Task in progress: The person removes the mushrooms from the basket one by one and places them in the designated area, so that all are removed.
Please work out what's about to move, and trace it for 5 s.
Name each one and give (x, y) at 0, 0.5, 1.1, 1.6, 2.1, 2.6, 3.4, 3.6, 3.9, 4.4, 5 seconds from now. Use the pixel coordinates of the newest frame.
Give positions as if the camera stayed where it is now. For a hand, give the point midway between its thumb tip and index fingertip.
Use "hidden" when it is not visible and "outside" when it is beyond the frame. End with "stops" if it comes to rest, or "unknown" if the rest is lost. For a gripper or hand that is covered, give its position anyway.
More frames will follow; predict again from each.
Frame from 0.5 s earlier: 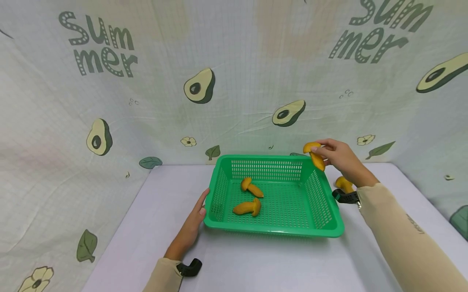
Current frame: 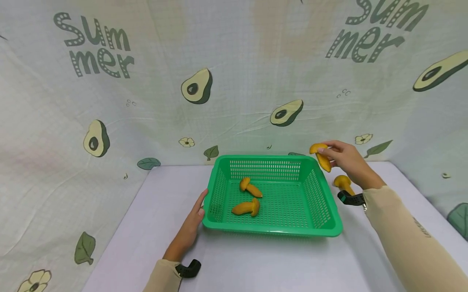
yellow toy mushroom: (321, 157) (329, 157) (338, 164) (347, 170) (357, 175) (364, 183) (366, 188) stops
right hand: (323, 147) (332, 149) (343, 155) (352, 161) (362, 168) (372, 175) (375, 181) (374, 182) (372, 180) (373, 180) (376, 180)

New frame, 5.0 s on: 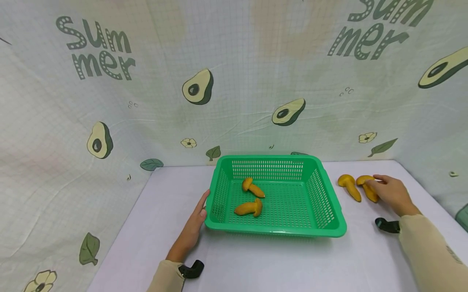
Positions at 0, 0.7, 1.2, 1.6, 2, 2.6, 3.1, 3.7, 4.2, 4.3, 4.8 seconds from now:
right hand: (381, 180) (397, 182) (390, 177) (373, 173) (355, 173) (340, 176) (339, 175) (334, 176) (328, 170) (326, 169) (309, 165)

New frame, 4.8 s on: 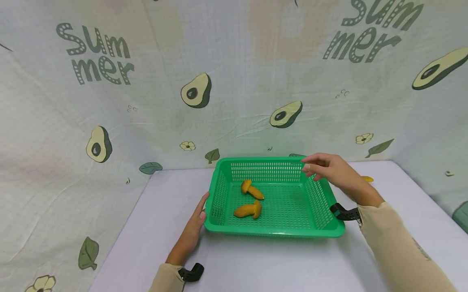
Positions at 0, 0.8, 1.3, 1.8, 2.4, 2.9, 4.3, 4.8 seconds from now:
right hand: (307, 166) (295, 164) (287, 166) (279, 169) (278, 171) (276, 174) (249, 185) (249, 188)

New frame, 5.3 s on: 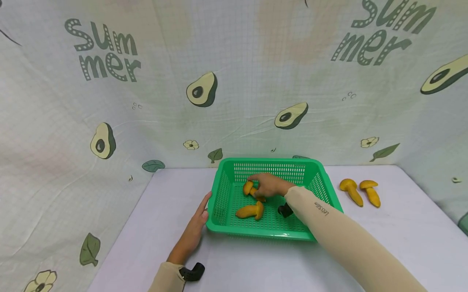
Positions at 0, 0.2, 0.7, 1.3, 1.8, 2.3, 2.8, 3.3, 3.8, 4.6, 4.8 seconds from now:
yellow toy mushroom: (253, 191) (253, 191) (253, 182) (260, 173) (276, 164) (282, 163) (294, 161) (308, 165) (319, 167) (333, 175) (337, 175)
right hand: (252, 190) (252, 189) (251, 179) (259, 169) (275, 160) (282, 157) (296, 155) (312, 159) (325, 162) (339, 169) (343, 170)

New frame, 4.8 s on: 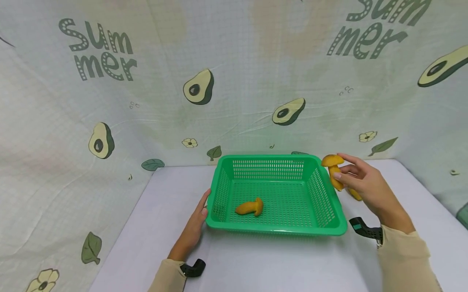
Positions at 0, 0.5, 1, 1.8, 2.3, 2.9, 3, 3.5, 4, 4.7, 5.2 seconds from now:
yellow toy mushroom: (334, 170) (345, 178) (351, 186) (360, 200) (365, 206) (364, 210) stops
right hand: (341, 165) (353, 173) (359, 181) (368, 195) (373, 201) (372, 205) stops

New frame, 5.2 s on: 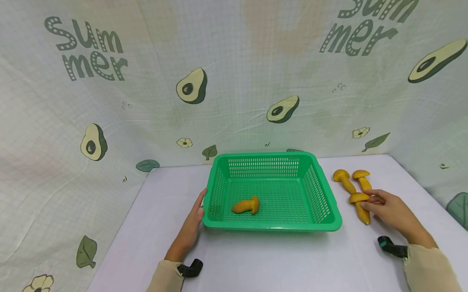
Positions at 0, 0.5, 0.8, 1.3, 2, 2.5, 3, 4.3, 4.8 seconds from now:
right hand: (369, 200) (375, 198) (380, 193) (367, 187) (353, 186) (341, 185) (330, 174) (286, 166) (268, 174)

